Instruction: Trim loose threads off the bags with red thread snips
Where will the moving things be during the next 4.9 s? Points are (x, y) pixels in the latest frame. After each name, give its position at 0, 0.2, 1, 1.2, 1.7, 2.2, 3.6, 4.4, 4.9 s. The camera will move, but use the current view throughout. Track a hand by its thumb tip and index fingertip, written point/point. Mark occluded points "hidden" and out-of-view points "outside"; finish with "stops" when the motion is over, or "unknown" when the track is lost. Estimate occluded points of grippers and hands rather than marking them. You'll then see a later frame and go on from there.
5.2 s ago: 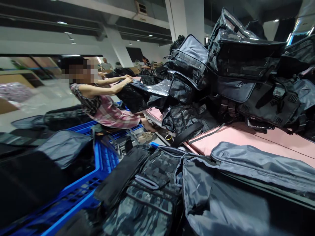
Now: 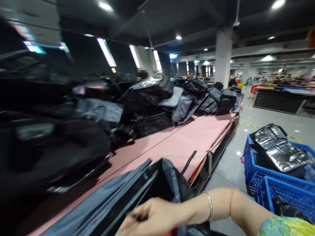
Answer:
red thread snips: hidden (142, 223) (146, 220) outside outside outside outside outside outside

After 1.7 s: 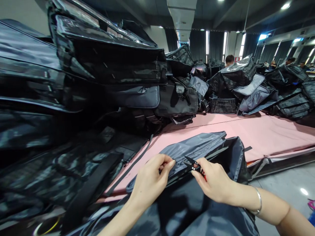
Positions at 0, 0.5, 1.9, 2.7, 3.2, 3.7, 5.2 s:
red thread snips: (197, 167) (195, 168) (198, 160) (186, 163) (187, 161) (197, 151) (192, 158)
left hand: (173, 161)/(172, 166) (174, 162)/(172, 167) (183, 153)/(180, 155) (173, 157)/(172, 160) (167, 154)/(167, 160) (176, 164)/(175, 168) (181, 158)/(174, 166)
right hand: (195, 173)/(195, 170) (194, 175)/(194, 171) (195, 163)/(194, 163) (186, 172)/(191, 169) (189, 165)/(191, 168) (198, 154)/(193, 146) (193, 156)/(191, 157)

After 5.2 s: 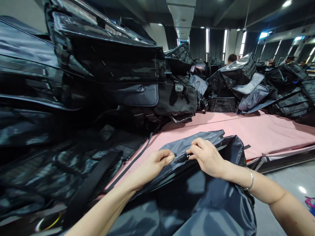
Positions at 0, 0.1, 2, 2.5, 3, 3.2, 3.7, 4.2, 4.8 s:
red thread snips: (188, 155) (190, 154) hidden (232, 176) (216, 168) (211, 166) (208, 176) (209, 168) (205, 167)
camouflage backpack with grey lining: (190, 187) (190, 187) (163, 201) (181, 149) (181, 153) (181, 152) (181, 153) stops
left hand: (178, 155)/(171, 163) (178, 155)/(171, 163) (141, 158)/(148, 156) (175, 174)/(181, 168) (183, 184)/(185, 180) (190, 189)/(189, 187) (195, 173)/(194, 177) (195, 174)/(194, 178) (194, 174)/(193, 179)

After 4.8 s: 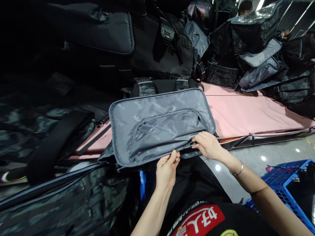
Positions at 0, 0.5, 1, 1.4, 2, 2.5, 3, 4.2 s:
red thread snips: (192, 144) (190, 142) (197, 141) (195, 157) (198, 158) (199, 157) (199, 156) (197, 158)
left hand: (179, 151)/(178, 155) (178, 150)/(178, 155) (167, 153)/(165, 160) (174, 154)/(172, 159) (179, 155)/(177, 158) stops
right hand: (192, 144)/(194, 145) (191, 143)/(193, 145) (196, 144)/(196, 143) (191, 160)/(194, 157) (194, 159)/(198, 157) (195, 159)/(198, 157) (195, 158)/(198, 156) (194, 160)/(195, 159)

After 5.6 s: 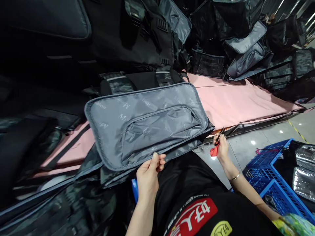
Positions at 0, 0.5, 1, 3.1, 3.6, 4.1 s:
red thread snips: (220, 136) (209, 139) (221, 137) hidden hidden hidden
camouflage backpack with grey lining: (148, 125) (146, 126) (151, 126) (171, 139) (154, 139) (165, 146)
left hand: (159, 154)/(162, 157) (149, 160)/(152, 163) (120, 176)/(124, 176) (137, 172)/(136, 173) (97, 169)/(106, 166) (115, 189)/(127, 184)
right hand: (222, 135)/(217, 136) (206, 136)/(206, 139) (216, 135)/(214, 136) unknown

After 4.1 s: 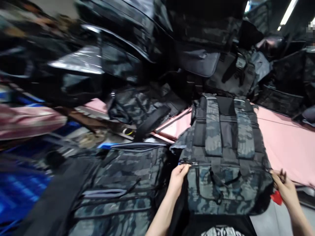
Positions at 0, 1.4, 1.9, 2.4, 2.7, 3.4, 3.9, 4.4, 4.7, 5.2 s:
red thread snips: hidden hidden hidden (278, 181) (279, 168) (275, 187) (281, 194) (274, 188) (273, 185) (276, 182)
camouflage backpack with grey lining: (225, 156) (218, 143) (219, 141) (218, 141) (223, 142) (218, 136) (217, 137) (220, 137) (222, 137) (226, 140)

